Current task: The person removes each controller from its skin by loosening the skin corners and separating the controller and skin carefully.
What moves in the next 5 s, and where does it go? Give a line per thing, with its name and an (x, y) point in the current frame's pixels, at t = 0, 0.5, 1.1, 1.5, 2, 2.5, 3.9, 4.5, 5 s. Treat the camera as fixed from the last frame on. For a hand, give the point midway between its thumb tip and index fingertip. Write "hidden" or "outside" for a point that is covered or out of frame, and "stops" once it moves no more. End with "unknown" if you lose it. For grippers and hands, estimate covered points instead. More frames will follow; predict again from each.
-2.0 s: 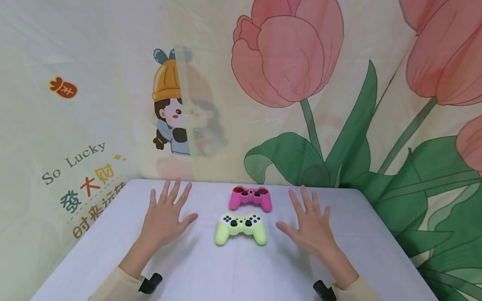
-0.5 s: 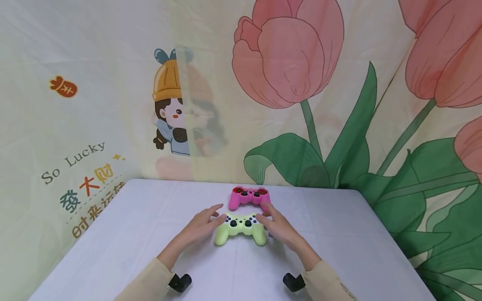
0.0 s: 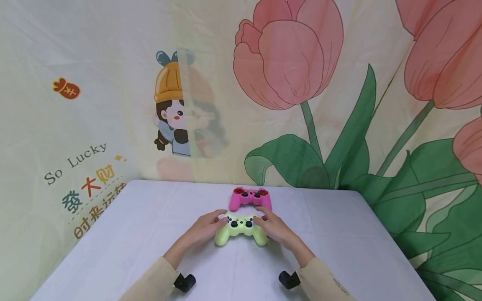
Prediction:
white game controller in a light green silicone skin: (241, 227) (242, 226) (242, 226) (244, 227) (246, 227) (247, 230) (247, 236) (247, 240) (247, 243)
left hand: (226, 216) (226, 218) (227, 218) (230, 219) (232, 218) (232, 222) (235, 228) (235, 239) (235, 244)
right hand: (252, 213) (251, 217) (252, 218) (254, 218) (255, 220) (256, 223) (257, 232) (258, 239) (255, 238)

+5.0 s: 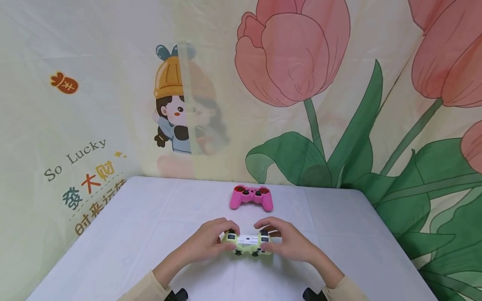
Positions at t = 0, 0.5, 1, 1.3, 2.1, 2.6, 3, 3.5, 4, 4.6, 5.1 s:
right hand: (255, 238) (253, 242) (252, 247) (254, 248) (258, 237) (260, 238) (260, 236) (263, 233) (266, 236) stops

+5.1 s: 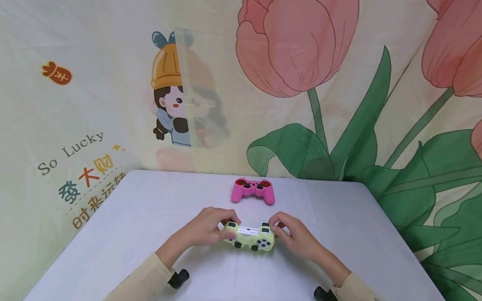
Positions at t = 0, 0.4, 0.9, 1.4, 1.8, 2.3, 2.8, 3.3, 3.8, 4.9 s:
right hand: (269, 229) (268, 230) (262, 227) (258, 232) (259, 234) (259, 234) (260, 234) (261, 233) (263, 231) (269, 232)

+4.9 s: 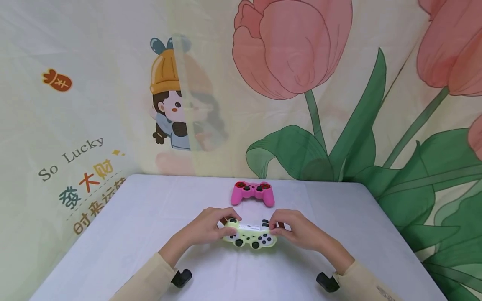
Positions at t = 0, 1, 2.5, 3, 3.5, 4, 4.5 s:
right hand: (268, 234) (271, 232) (274, 233) (277, 238) (279, 246) (278, 243) (274, 237)

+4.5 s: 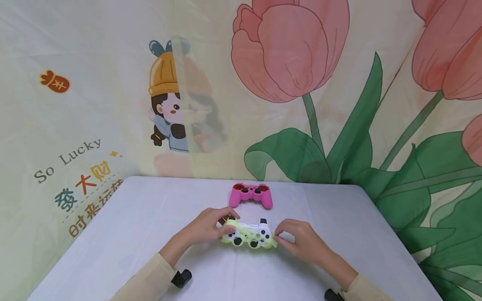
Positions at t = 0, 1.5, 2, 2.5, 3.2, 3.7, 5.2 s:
white game controller in a light green silicone skin: (247, 234) (247, 234) (252, 234) (257, 237) (257, 240) (256, 242) (257, 248)
left hand: (236, 226) (235, 226) (241, 229) (246, 234) (248, 238) (245, 242) (243, 240)
right hand: (273, 239) (252, 226) (259, 225) (261, 231) (262, 236) (263, 238) (265, 249)

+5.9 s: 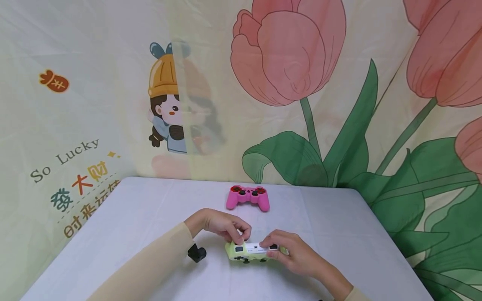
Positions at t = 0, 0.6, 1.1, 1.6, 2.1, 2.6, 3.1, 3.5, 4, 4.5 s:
white game controller in a light green silicone skin: (254, 251) (254, 250) (254, 245) (254, 244) (254, 241) stops
left hand: (240, 243) (238, 240) (234, 233) (230, 235) (230, 231) (231, 226) (240, 227) (242, 232) stops
right hand: (262, 253) (262, 251) (259, 243) (259, 240) (258, 237) (258, 232) stops

